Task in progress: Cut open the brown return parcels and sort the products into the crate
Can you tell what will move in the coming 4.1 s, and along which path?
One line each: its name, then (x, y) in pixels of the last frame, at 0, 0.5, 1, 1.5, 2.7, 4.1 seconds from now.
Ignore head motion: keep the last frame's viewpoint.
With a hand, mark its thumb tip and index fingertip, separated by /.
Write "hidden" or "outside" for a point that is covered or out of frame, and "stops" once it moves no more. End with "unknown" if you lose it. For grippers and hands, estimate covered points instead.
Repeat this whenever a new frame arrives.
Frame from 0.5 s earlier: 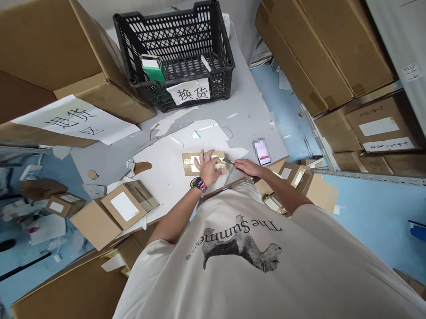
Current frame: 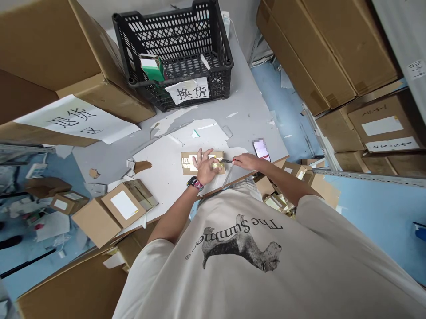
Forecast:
left hand: (219, 169)/(219, 166) (219, 169)/(218, 166) (220, 169)/(218, 167) (219, 169)/(218, 167) (219, 165)/(218, 164) (210, 160)/(212, 150)
right hand: (232, 163)/(236, 166) (232, 164)/(236, 167) (231, 165)/(236, 169) (231, 167)/(239, 170) (236, 170)/(242, 174) (231, 168)/(227, 162)

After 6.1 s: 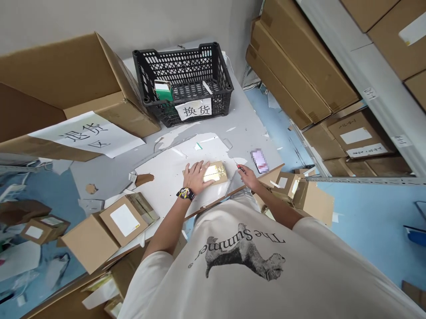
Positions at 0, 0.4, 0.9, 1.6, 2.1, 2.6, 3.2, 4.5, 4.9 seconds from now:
red and black utility knife: (240, 169) (235, 169) (231, 166) (223, 176) (214, 188) stops
left hand: (214, 179)/(210, 162) (211, 181)/(200, 164) (211, 181)/(198, 165) (204, 187)/(203, 174) (203, 187)/(203, 177) (200, 188)/(207, 184) (204, 198)/(204, 183) (191, 184)/(186, 168) (192, 182)/(186, 166)
right hand: (238, 170)/(236, 166) (238, 171)/(238, 163) (235, 169)/(236, 160) (214, 170)/(209, 160) (214, 155)/(214, 157) (217, 152)/(216, 149) (215, 175)/(211, 157) (207, 186)/(199, 176) (203, 184)/(208, 168)

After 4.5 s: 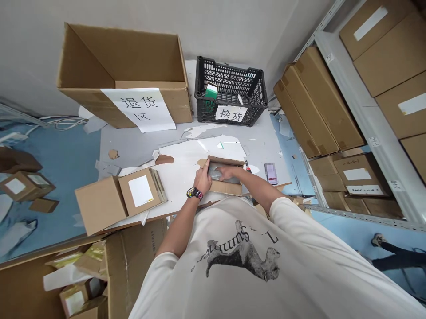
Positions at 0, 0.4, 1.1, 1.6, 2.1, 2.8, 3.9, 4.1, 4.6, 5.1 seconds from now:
small brown cardboard parcel: (223, 175) (225, 174) (225, 177) (226, 177) (225, 176) (226, 176) (212, 167) (210, 167) (220, 163) (220, 163)
colorful blue booklet: hidden hidden hidden hidden hidden hidden (223, 141) (224, 139) (225, 167) (211, 166)
white foam wrapping sheet: (217, 174) (217, 174) (217, 174) (217, 174) (219, 172) (221, 170) (230, 149) (234, 152) (234, 170) (200, 162)
left hand: (208, 176)/(208, 159) (209, 174)/(207, 158) (209, 176)/(207, 161) (208, 175)/(207, 161) (208, 175)/(208, 161) (209, 175)/(208, 160) (199, 169)/(193, 152) (197, 168)/(193, 153) (207, 160)/(209, 158) (199, 172)/(194, 167)
right hand: (220, 181)/(214, 171) (217, 179)/(223, 166) (217, 178)/(223, 168) (221, 181)/(220, 174) unknown

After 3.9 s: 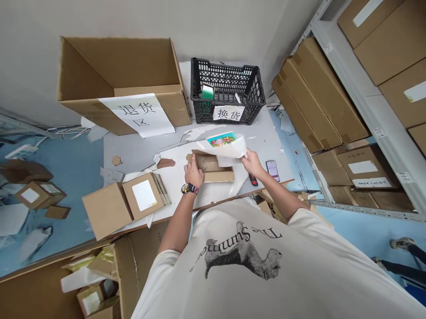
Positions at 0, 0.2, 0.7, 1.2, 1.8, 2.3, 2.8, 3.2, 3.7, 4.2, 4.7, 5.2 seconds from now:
colorful blue booklet: (222, 142) (222, 140) (224, 168) (210, 169) (213, 169) (223, 170) (226, 172) (209, 176) (164, 191) (161, 186) (160, 182) (144, 178)
white foam wrapping sheet: (228, 150) (231, 152) (229, 170) (198, 163) (181, 173) (190, 174) (209, 167) (189, 172) (181, 167) (170, 160) (179, 172) (179, 172)
left hand: (200, 170)/(193, 154) (198, 170)/(193, 155) (205, 162)/(208, 160) (198, 174)/(194, 169) (211, 186)/(212, 178) (206, 191)/(204, 202) (222, 184)/(218, 178) (206, 188)/(200, 183) (170, 202)/(165, 197) (163, 198)/(159, 191) (157, 195)/(155, 189) (144, 193)/(145, 184)
right hand: (239, 156)/(235, 153) (240, 157)/(237, 153) (236, 166)/(228, 158) (242, 148)/(238, 151) (222, 180)/(222, 170) (230, 180)/(229, 171) (237, 174)/(232, 176) (218, 180)/(215, 177) (179, 162)/(175, 164) (174, 151)/(173, 153) (170, 159)/(170, 164) (153, 167)/(154, 162)

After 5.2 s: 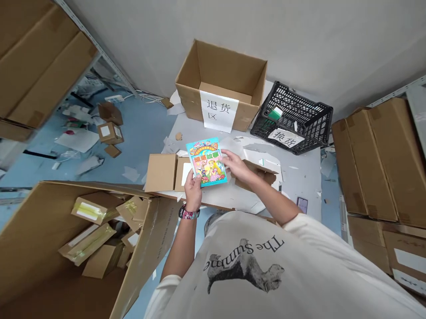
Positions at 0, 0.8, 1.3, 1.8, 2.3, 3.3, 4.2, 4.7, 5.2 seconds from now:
colorful blue booklet: (207, 162) (232, 166) (249, 173) (245, 166) (237, 148) (242, 100) stops
white foam wrapping sheet: (230, 177) (230, 177) (230, 177) (230, 177) (230, 177) (227, 153) (239, 180) (260, 186) (260, 196)
left hand: (202, 173)/(200, 166) (240, 177)/(252, 168) (274, 198)/(276, 180) (248, 180)/(242, 172) (232, 164)/(227, 152) (229, 171)/(229, 163) (248, 175)/(240, 173) (254, 184)/(250, 169) (252, 193)/(255, 190)
right hand: (216, 156)/(215, 152) (259, 188)/(252, 179) (266, 209)/(268, 181) unknown

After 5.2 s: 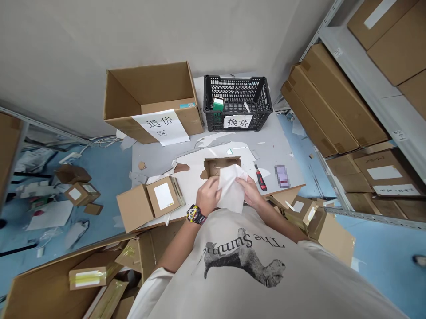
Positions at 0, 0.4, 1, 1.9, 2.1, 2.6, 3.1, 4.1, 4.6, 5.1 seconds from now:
small brown cardboard parcel: (220, 167) (220, 167) (223, 169) (223, 171) (222, 172) (213, 165) (209, 163) (317, 208) (353, 243) hidden
white foam wrapping sheet: (230, 186) (223, 176) (230, 169) (224, 170) (224, 170) (214, 166) (210, 163) (305, 202) (340, 233) hidden
left hand: (221, 187)/(223, 183) (219, 190)/(223, 178) (224, 175)/(232, 168) (207, 175)/(203, 170) (203, 174)/(204, 174) (192, 170)/(193, 172) (173, 168)/(185, 167) (284, 190)/(283, 189) (329, 215)/(327, 211) (264, 197)/(263, 194)
right hand: (235, 178)/(234, 176) (228, 183)/(222, 179) (241, 177)/(238, 171) (240, 171)/(240, 169) (239, 171)/(240, 168) (234, 165)/(236, 168) (234, 167)/(233, 165) (351, 225)/(338, 229) (389, 273)/(386, 268) (305, 198)/(300, 193)

